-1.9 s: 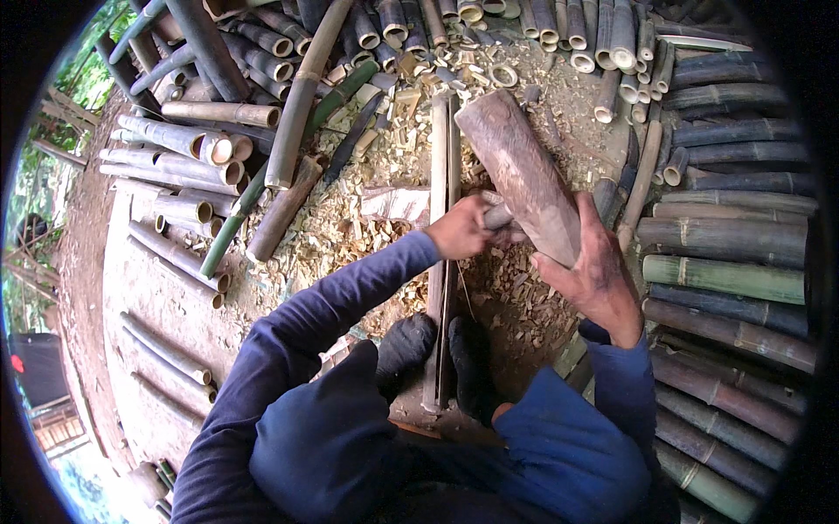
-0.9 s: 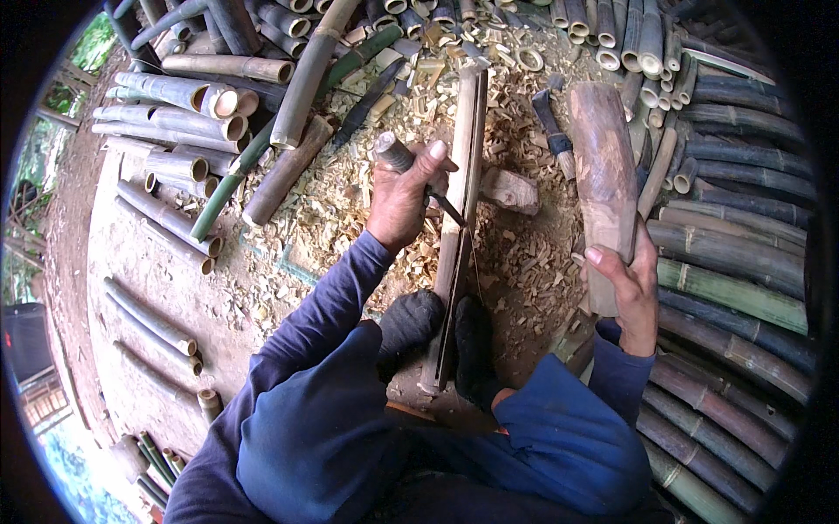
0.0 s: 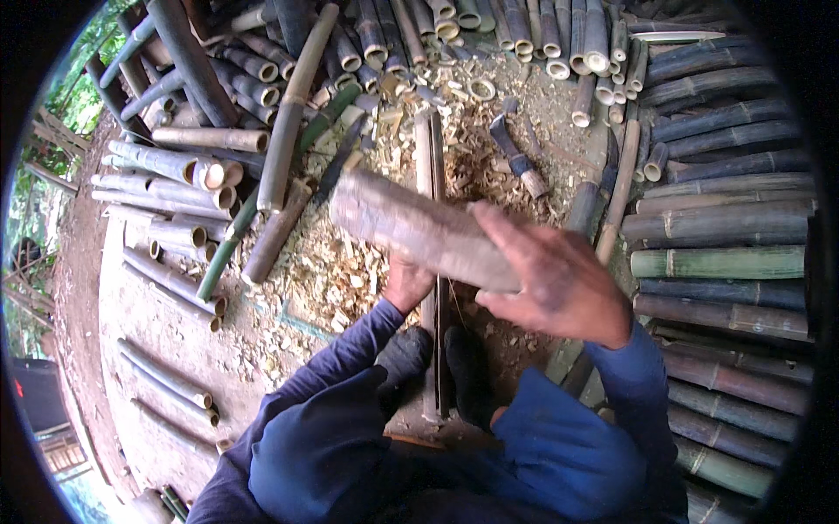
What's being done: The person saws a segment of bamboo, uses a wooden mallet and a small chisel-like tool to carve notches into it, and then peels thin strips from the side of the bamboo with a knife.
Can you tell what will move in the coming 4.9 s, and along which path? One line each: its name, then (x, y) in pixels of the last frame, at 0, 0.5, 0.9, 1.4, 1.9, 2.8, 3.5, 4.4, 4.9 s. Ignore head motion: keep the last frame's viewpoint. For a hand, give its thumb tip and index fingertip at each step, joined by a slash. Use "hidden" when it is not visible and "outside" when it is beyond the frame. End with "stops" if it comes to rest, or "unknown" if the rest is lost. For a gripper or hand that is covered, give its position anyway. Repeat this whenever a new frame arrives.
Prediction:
wooden mallet: (430, 237) (534, 282) (508, 289) stops
small chisel: (351, 236) (337, 241) (337, 269) stops
curved knife with wooden handle: (516, 159) (516, 159) (516, 153) (542, 201) (476, 300) (463, 283) (471, 278) (456, 224) (459, 172)
slotted bamboo segment: (433, 272) (433, 272) (433, 272) (435, 240) stops
left hand: (442, 247)/(440, 237) (348, 241)/(340, 234) (422, 295)/(410, 271) (447, 279)/(434, 262) stops
right hand: (489, 294)/(489, 202) (530, 317)/(561, 286) (529, 171)/(540, 147) (545, 213)/(530, 208) (481, 288)/(462, 286) (464, 275)/(450, 271) (467, 265)/(453, 260) (451, 209)/(444, 213) (452, 155)/(444, 160)

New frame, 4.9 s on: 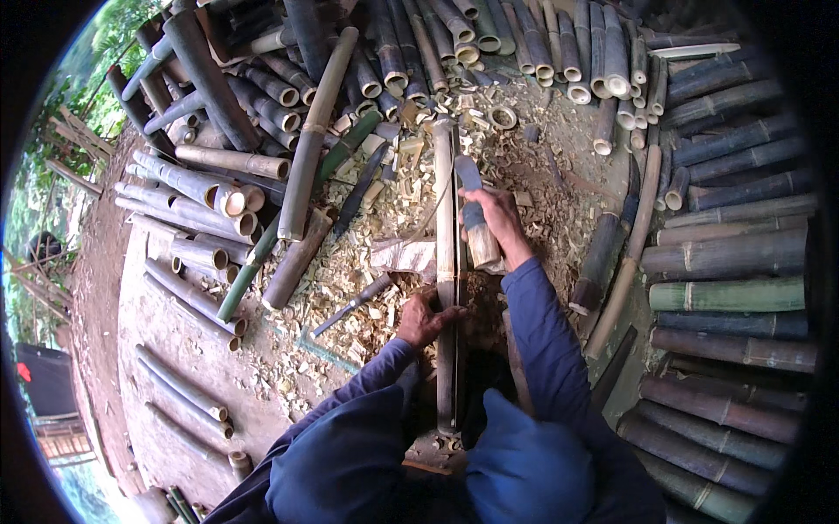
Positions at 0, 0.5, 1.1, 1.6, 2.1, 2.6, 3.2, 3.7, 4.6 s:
curved knife with wooden handle: (475, 210) (474, 176) (482, 328) (476, 324) (478, 318) (476, 317) (472, 298) (466, 261) (465, 170)
right hand: (467, 191)/(460, 195) (466, 158)/(460, 162) (477, 336)/(478, 300) (482, 341)/(478, 301) (465, 318)/(474, 303) (467, 320)/(474, 291) (460, 294)/(470, 280) (458, 249)/(472, 235) (458, 152)/(465, 146)

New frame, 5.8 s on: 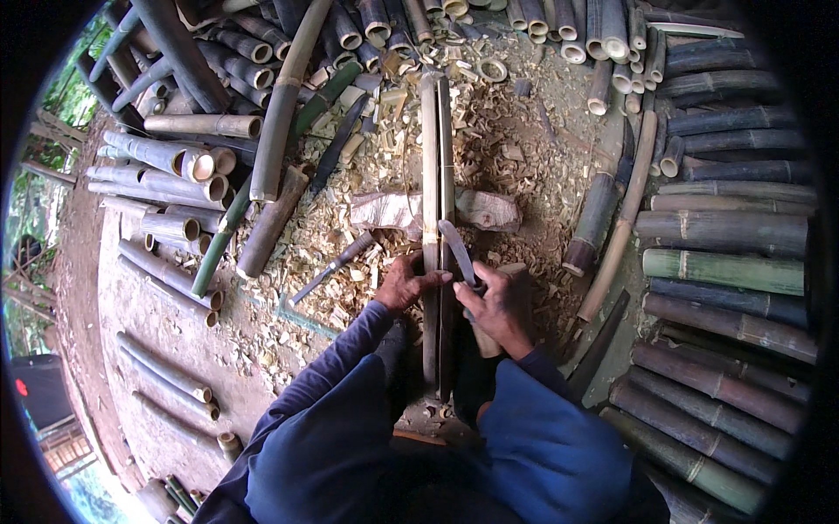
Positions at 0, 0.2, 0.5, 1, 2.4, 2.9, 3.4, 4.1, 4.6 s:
curved knife with wooden handle: (469, 280) (459, 250) (462, 234) (465, 103) (470, 226) (472, 137) (476, 292) (459, 140) (608, 267)
slotted bamboo segment: (438, 233) (439, 234) (435, 238) (442, 248) (436, 246) (438, 247) (437, 249) (441, 253) (431, 71)
left hand: (447, 276)/(441, 259) (450, 277)/(444, 260) (449, 277)/(443, 260) (454, 290)/(445, 268) (457, 286)/(427, 276) (457, 288)/(433, 275) (445, 290)/(442, 267) (453, 290)/(445, 265) (447, 96)/(445, 63)
right hand: (457, 283)/(466, 277) (445, 243)/(454, 233) (446, 227)/(450, 218) (450, 86)/(446, 86) (461, 207)/(457, 209) (463, 117)/(459, 125) (467, 297)/(475, 294) (447, 138)/(463, 127) (611, 255)/(603, 249)

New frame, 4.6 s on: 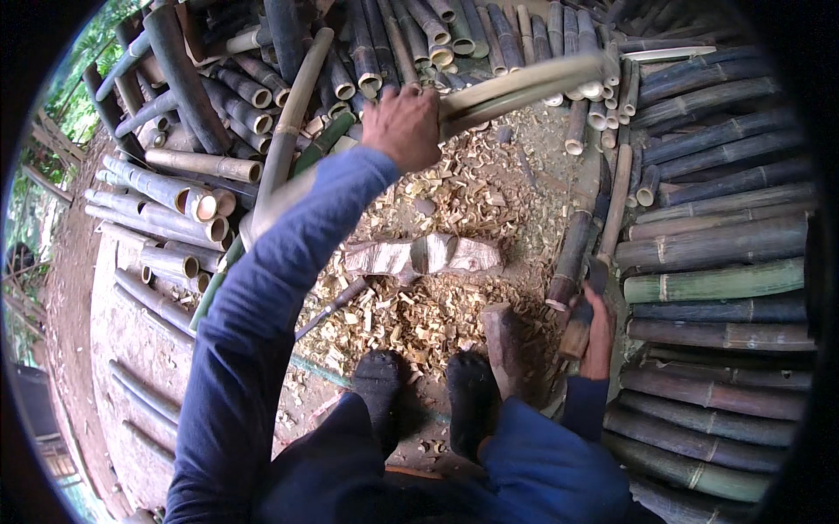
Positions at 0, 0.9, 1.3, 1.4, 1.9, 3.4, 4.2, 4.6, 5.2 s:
curved knife with wooden handle: (586, 299) (505, 343) (468, 356) (468, 355) (461, 340) (455, 257) (446, 182) (447, 174) (467, 315)
slotted bamboo segment: (417, 126) (422, 277) (426, 277) stops
left hand: (432, 149)/(429, 117) (425, 323)/(407, 301) (443, 338)/(429, 326) (441, 338)/(429, 327) (439, 338)/(430, 327) (439, 340)/(430, 327) (440, 340)/(432, 329) (438, 340)/(430, 328) (442, 340)/(434, 315)
right hand: (588, 287)/(580, 283) (501, 342)/(498, 315) (460, 354)/(454, 338) (458, 351)/(451, 338) (450, 332)/(445, 325) (447, 237)/(438, 240) (434, 164)/(433, 174) (432, 154)/(433, 160) (457, 315)/(455, 305)

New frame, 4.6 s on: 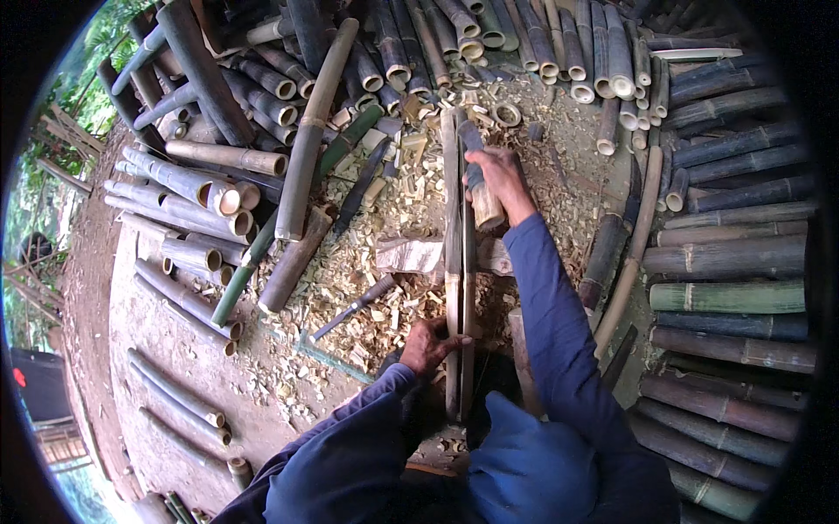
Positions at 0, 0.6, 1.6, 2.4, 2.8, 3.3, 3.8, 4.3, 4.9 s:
curved knife with wooden handle: (477, 173) (496, 318) (484, 331) (474, 312) (480, 317) (469, 209) (476, 179) (489, 334) (484, 335)
right hand: (463, 152)/(463, 157) (485, 319)/(483, 308) (469, 330)/(485, 311) (460, 315)/(477, 295) (467, 314)/(481, 294) (450, 200)/(465, 192) (461, 169)/(467, 166) (475, 335)/(482, 328) (477, 325)/(473, 315)

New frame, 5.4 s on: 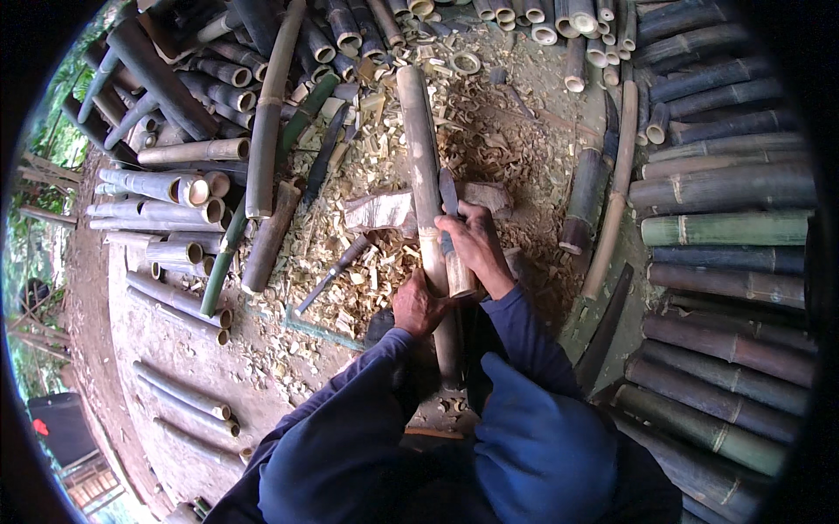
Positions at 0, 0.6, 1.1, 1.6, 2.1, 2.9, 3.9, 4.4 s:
curved knife with wooden handle: (454, 231) (448, 169) (446, 111) (473, 254) (469, 267) (444, 162) (472, 309) (466, 294)
left hand: (455, 294)/(425, 284) (460, 294)/(427, 288) (458, 298)/(428, 291) (448, 306)/(443, 282) (450, 306)/(443, 285) (452, 306)/(442, 284) (452, 303)/(443, 287) (450, 303)/(435, 290)
right hand: (435, 221)/(447, 215) (430, 158)/(437, 157) (424, 97)/(428, 102) (461, 256)/(463, 252) (456, 271)/(464, 267) (429, 158)/(439, 152) (463, 322)/(472, 300) (450, 300)/(456, 279)

